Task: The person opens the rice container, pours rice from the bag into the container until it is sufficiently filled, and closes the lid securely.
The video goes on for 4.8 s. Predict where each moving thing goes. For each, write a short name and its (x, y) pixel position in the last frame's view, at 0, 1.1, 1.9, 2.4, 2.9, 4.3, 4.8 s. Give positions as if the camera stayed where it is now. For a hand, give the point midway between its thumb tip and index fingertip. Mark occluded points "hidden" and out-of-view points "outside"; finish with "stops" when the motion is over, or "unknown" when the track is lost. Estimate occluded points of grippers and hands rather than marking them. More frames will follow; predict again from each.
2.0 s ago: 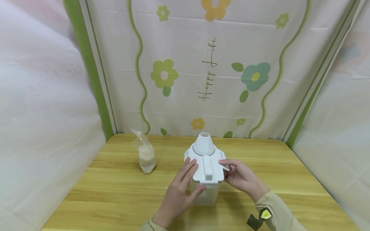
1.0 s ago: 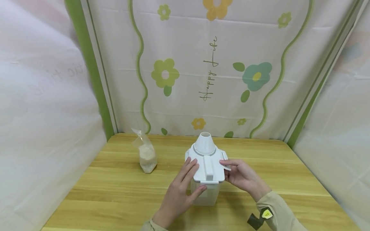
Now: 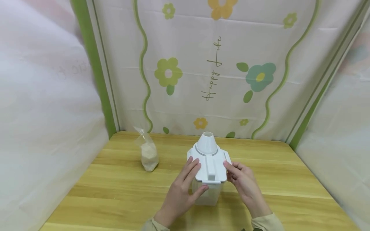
left hand: (205, 178) (204, 177) (204, 177) (189, 156) (182, 143) (189, 146) (188, 146)
right hand: (226, 166) (226, 166) (225, 166) (225, 168) (222, 174) stops

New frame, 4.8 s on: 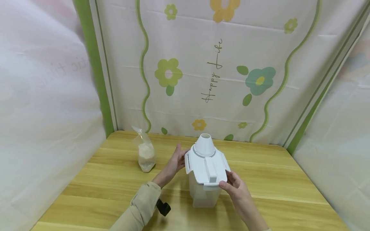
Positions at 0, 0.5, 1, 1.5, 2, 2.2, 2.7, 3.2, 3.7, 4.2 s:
translucent plastic rice container: (204, 194) (203, 193) (201, 191) (200, 191) (199, 191) (199, 191) (200, 191) (200, 190) (201, 188) (200, 187)
left hand: (186, 147) (181, 152) (176, 162) (175, 166) (174, 168) (174, 168) (174, 168) (175, 168) (174, 169) (172, 170)
right hand: (221, 177) (224, 176) (229, 173) (230, 174) (231, 174) (230, 174) stops

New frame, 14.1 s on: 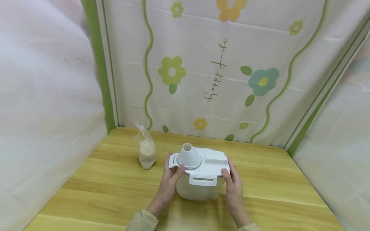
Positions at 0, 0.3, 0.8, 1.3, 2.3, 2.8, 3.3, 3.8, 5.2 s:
right hand: (226, 164) (226, 164) (226, 164) (232, 164) (228, 171) (228, 173) (227, 173) (229, 169) (230, 171)

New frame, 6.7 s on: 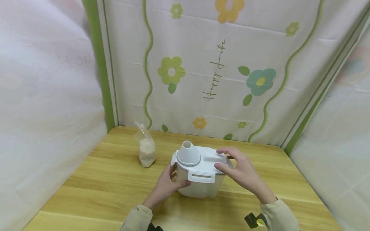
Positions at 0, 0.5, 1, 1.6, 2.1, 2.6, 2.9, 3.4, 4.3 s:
right hand: (216, 160) (211, 160) (211, 159) (214, 157) (213, 156) stops

